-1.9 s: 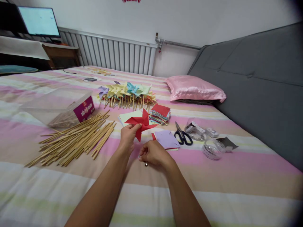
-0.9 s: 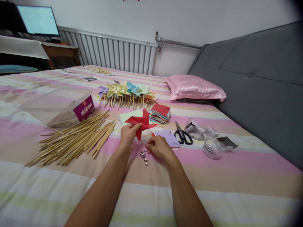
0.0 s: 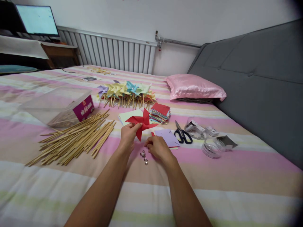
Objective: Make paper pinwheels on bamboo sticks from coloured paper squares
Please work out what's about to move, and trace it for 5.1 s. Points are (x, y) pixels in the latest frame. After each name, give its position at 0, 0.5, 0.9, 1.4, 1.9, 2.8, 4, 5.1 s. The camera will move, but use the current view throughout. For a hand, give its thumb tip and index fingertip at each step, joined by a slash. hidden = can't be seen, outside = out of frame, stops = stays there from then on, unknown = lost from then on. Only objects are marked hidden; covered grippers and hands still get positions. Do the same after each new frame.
red paper pinwheel: (142, 124) (142, 123) (143, 124) (150, 128) (151, 127) stops
silver thumbtack: (143, 151) (143, 150) (143, 150) (149, 129) (151, 129) (152, 129) (152, 128) hidden
left hand: (144, 124)/(141, 125) (143, 124)/(141, 125) (144, 124)/(141, 126) (151, 128)/(149, 129) (153, 127)/(152, 128) (154, 127)/(151, 130) (153, 127)/(151, 128) (155, 128)/(151, 126)
right hand: (150, 146)/(144, 147) (150, 150)/(146, 149) (146, 150)/(143, 151) (151, 130)/(149, 130) (152, 129)/(153, 128) (154, 128)/(153, 130) (154, 128)/(153, 130) (153, 127)/(151, 124)

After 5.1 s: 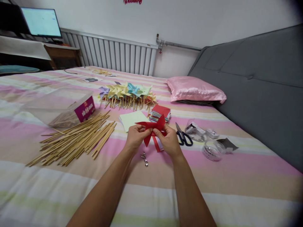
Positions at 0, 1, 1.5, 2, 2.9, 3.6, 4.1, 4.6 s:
red paper pinwheel: (153, 129) (154, 129) (154, 129) (155, 129) (155, 130) (160, 127) (158, 129) (158, 129)
left hand: (155, 129)/(152, 128) (155, 130)/(154, 128) (155, 131)/(155, 129) (155, 130)/(154, 132) (154, 132)/(151, 136) (144, 122)/(147, 123) unknown
right hand: (154, 129)/(152, 125) (154, 130)/(152, 125) (154, 130)/(152, 126) (156, 130)/(154, 126) (154, 132)/(154, 129) (159, 127)/(159, 125) stops

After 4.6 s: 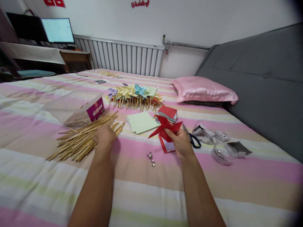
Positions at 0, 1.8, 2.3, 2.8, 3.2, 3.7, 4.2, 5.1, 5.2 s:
red paper pinwheel: (166, 129) (165, 129) (165, 129) (175, 131) (177, 133) (178, 133) (178, 133) (180, 131) (181, 127)
bamboo stick: hidden (111, 129) (120, 120) (164, 124) (172, 129) stops
left hand: (115, 131)/(112, 133) (114, 127)/(113, 127) (121, 123)/(120, 125) (161, 130)/(158, 132) (171, 135)/(165, 135) (168, 137)/(164, 135) (169, 136)/(164, 136) stops
right hand: (165, 129)/(165, 127) (165, 129)/(164, 127) (165, 129)/(164, 126) (176, 129)/(173, 130) (180, 130)/(176, 129) (182, 130)/(178, 129) (182, 131)/(180, 130) (183, 128)/(182, 128) (182, 125)/(180, 125)

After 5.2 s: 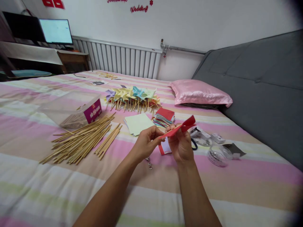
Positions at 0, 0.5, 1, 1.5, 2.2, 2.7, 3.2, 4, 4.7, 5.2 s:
red paper pinwheel: (178, 129) (169, 120) (166, 116) (168, 117) (177, 125) (184, 126) (186, 126) (182, 122) (173, 102) (171, 102)
silver thumbtack: hidden (169, 120) (166, 115) (168, 117) hidden hidden hidden (182, 122) hidden hidden
bamboo stick: (169, 132) (161, 130) (158, 126) (159, 128) (165, 134) (169, 133) (170, 134) (168, 130) (164, 115) (165, 116)
left hand: (167, 137)/(163, 139) (161, 136)/(162, 140) (157, 132)/(160, 136) (157, 133)/(160, 138) (162, 139)/(164, 144) (158, 139)/(156, 147) (156, 140)/(156, 146) (157, 138)/(154, 147) (158, 134)/(154, 138) (160, 137)/(153, 140)
right hand: (179, 128)/(177, 128) (188, 122)/(188, 117) (173, 126)/(173, 125) (184, 124)/(186, 122) (176, 125)/(177, 127) (182, 124)/(185, 129) (185, 125)/(187, 130) (178, 124)/(177, 131) (160, 130)/(160, 128) (156, 132)/(156, 134)

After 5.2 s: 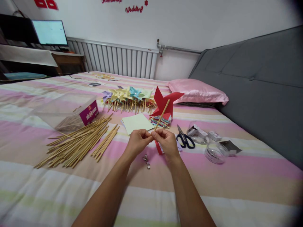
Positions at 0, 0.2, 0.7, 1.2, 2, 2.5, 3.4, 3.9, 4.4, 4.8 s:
red paper pinwheel: (167, 102) (163, 102) (159, 104) (160, 105) (163, 103) (133, 89) (131, 93) stops
silver thumbtack: hidden hidden hidden (160, 105) (163, 103) (133, 89) (132, 93) (134, 93) hidden hidden
bamboo stick: (161, 115) (160, 115) (157, 117) (155, 121) (157, 120) (130, 108) (130, 105) (132, 104) hidden hidden
left hand: (157, 137)/(150, 140) (158, 136)/(149, 141) (157, 137)/(148, 141) (157, 138)/(147, 141) (155, 134)/(153, 136) (130, 117)/(129, 117) (129, 110)/(125, 111) (128, 107)/(126, 110) (113, 191)/(118, 175) (107, 196)/(115, 182)
right hand: (152, 132)/(153, 134) (152, 133)/(152, 135) (151, 133)/(151, 134) (151, 134)/(149, 135) (153, 131)/(151, 130) (154, 131)/(153, 128) (151, 133)/(148, 132) (154, 132)/(151, 131) (151, 151)/(148, 152) (164, 165)/(159, 162)

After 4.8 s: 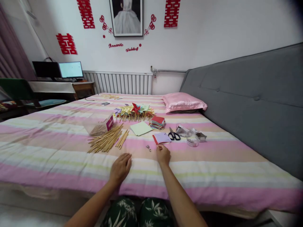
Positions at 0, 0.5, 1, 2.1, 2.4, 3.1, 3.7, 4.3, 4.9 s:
left hand: (130, 160)/(133, 155) (130, 163)/(132, 156) (130, 163)/(131, 156) (129, 163)/(130, 157) (129, 163)/(130, 157) (129, 163)/(130, 157) (129, 162)/(130, 157) (129, 163)/(130, 157) (133, 147)/(135, 145)
right hand: (159, 147)/(157, 146) (159, 149)/(157, 149) (160, 150)/(158, 151) (159, 148)/(157, 151) (159, 148)/(157, 151) (158, 148)/(157, 151) (158, 148)/(158, 150) (158, 148)/(157, 150) (164, 133)/(163, 132)

